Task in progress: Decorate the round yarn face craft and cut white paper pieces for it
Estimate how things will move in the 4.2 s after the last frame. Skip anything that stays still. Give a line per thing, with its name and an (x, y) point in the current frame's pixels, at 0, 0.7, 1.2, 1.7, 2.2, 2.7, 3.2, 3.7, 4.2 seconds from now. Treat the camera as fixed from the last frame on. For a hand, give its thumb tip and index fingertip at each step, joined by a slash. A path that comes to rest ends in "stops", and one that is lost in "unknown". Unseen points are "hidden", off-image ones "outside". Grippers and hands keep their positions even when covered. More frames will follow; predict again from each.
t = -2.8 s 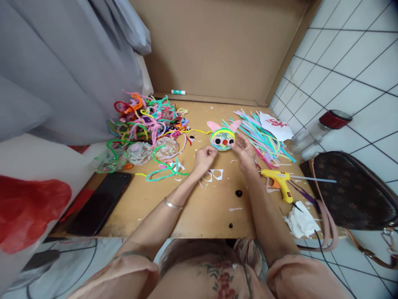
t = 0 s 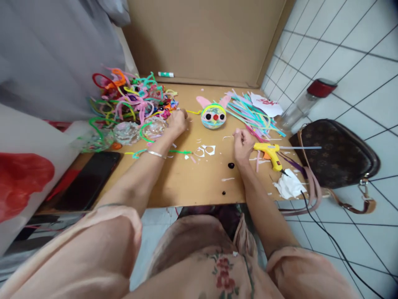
large black round piece: (231, 165) (232, 155) (222, 138) (220, 135) (219, 135) (220, 136) (221, 137) (220, 134) (217, 133)
left hand: (183, 122)/(187, 118) (231, 163)/(232, 168) (223, 139)/(220, 137) (224, 137)/(217, 137) (224, 136)/(218, 140) (225, 135)/(219, 143) (225, 136)/(219, 143) (224, 135)/(218, 142) (220, 136)/(216, 141)
right hand: (239, 127)/(235, 137) (248, 123)/(241, 134) (229, 129)/(228, 137) (222, 134)/(222, 140) (220, 133)/(222, 141) (222, 135)/(222, 141) (223, 134)/(223, 142) (222, 134)/(222, 141) (219, 133)/(219, 138)

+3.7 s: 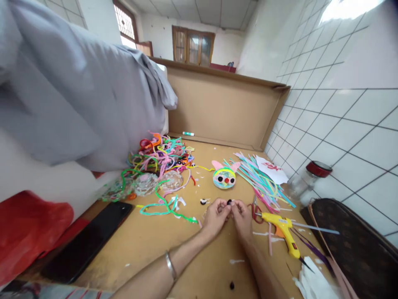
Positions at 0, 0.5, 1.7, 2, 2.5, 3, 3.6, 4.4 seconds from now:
crumpled white tissue: (315, 282) (315, 282) (315, 282) (315, 282) (315, 282) (315, 282) (312, 291) (229, 259)
left hand: (233, 204)/(227, 209) (229, 204)/(225, 209) (227, 203)/(227, 202) (229, 205)/(227, 205) (231, 206)/(226, 207) (224, 204)/(221, 207) (225, 206)/(224, 208) (227, 210)/(225, 210)
right hand: (231, 202)/(230, 209) (229, 202)/(228, 205) (227, 204)/(231, 201) (227, 204)/(230, 201) (227, 205)/(229, 204) (229, 211)/(225, 204) (323, 285)/(321, 286) (242, 267)/(236, 265)

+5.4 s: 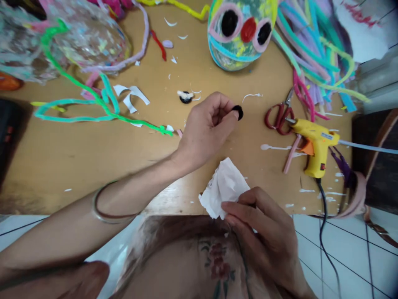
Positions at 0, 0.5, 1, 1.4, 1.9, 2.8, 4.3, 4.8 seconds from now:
crumpled white tissue: (224, 190) (220, 190) (259, 195) (295, 194) stops
yellow hot glue gun: (317, 140) (317, 140) (317, 140) (317, 140) (315, 143) (328, 124) (331, 124) (327, 123)
left hand: (235, 114)/(233, 118) (232, 110)/(229, 114) (234, 112)/(231, 116) (238, 112)/(232, 115) (239, 112)/(231, 113) (239, 112)/(232, 114) (292, 158)/(296, 167) (292, 152)/(296, 161)
right hand: (232, 218)/(222, 210) (236, 173)/(233, 169) (282, 186)/(277, 189) (324, 179)/(314, 170) (311, 157)/(320, 156) (307, 138)/(296, 136) (319, 141)/(316, 147) (314, 140)/(312, 145)

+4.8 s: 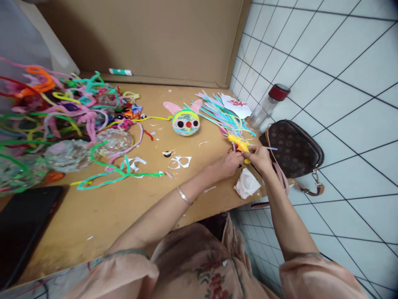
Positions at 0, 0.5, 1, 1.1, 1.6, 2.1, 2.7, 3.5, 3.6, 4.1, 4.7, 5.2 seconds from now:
large black round piece: hidden hidden hidden hidden (216, 164) (200, 166) (199, 166) (188, 153) (184, 150) (183, 157) (188, 194) (188, 194)
crumpled white tissue: (247, 184) (247, 184) (247, 184) (247, 184) (247, 184) (246, 182) (265, 169) (267, 174) stops
short pink pipe cleaner: hidden hidden (231, 162) (230, 162) (223, 160) (207, 162) (206, 162) (190, 151) (190, 147) (193, 143) (184, 154) (185, 145)
left hand: (236, 163)/(241, 167) (232, 161)/(235, 163) (221, 159)/(223, 163) (220, 160)/(222, 163) (209, 163)/(214, 165) (196, 167)/(200, 170) (195, 168)/(197, 171) (191, 154)/(186, 156) (188, 151)/(183, 153) (185, 157)/(183, 157) (183, 153)/(189, 148) (183, 152)/(188, 148)

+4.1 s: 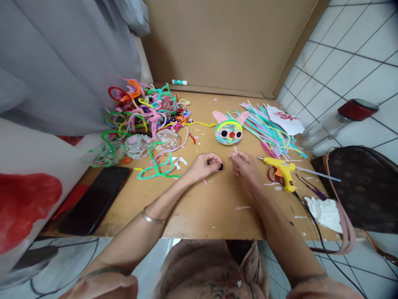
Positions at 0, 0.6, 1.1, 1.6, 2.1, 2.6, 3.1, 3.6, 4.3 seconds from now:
large black round piece: (220, 166) (220, 207) stops
short pink pipe cleaner: (236, 155) (224, 165) (227, 156) (220, 159) (223, 156) (223, 157) (221, 152) (222, 157) (221, 155)
left hand: (223, 168)/(221, 167) (222, 163)/(227, 159) (222, 162)/(227, 158) (215, 157)/(219, 158) (213, 155)/(217, 157) (215, 158)/(216, 161) (214, 155)/(219, 152) (216, 157)/(216, 160) (216, 156)/(216, 161)
right hand: (228, 153)/(231, 159) (220, 167)/(227, 176) (225, 159)/(225, 163) (222, 161)/(223, 169) (232, 158)/(228, 164) (225, 158)/(227, 162) (223, 162)/(225, 165) (225, 159)/(227, 162) (227, 159)/(228, 163)

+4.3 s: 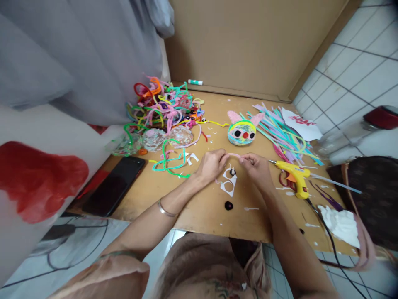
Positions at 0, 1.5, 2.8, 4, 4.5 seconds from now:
short pink pipe cleaner: (234, 155) (242, 149) (249, 121) stops
left hand: (228, 156)/(228, 161) (238, 151)/(235, 152) (239, 126)/(241, 130) (238, 129)/(239, 131) (238, 129)/(238, 132)
right hand: (240, 159)/(240, 164) (247, 155)/(244, 156) (254, 130)/(249, 129) (252, 131)/(248, 130) (250, 132)/(248, 131)

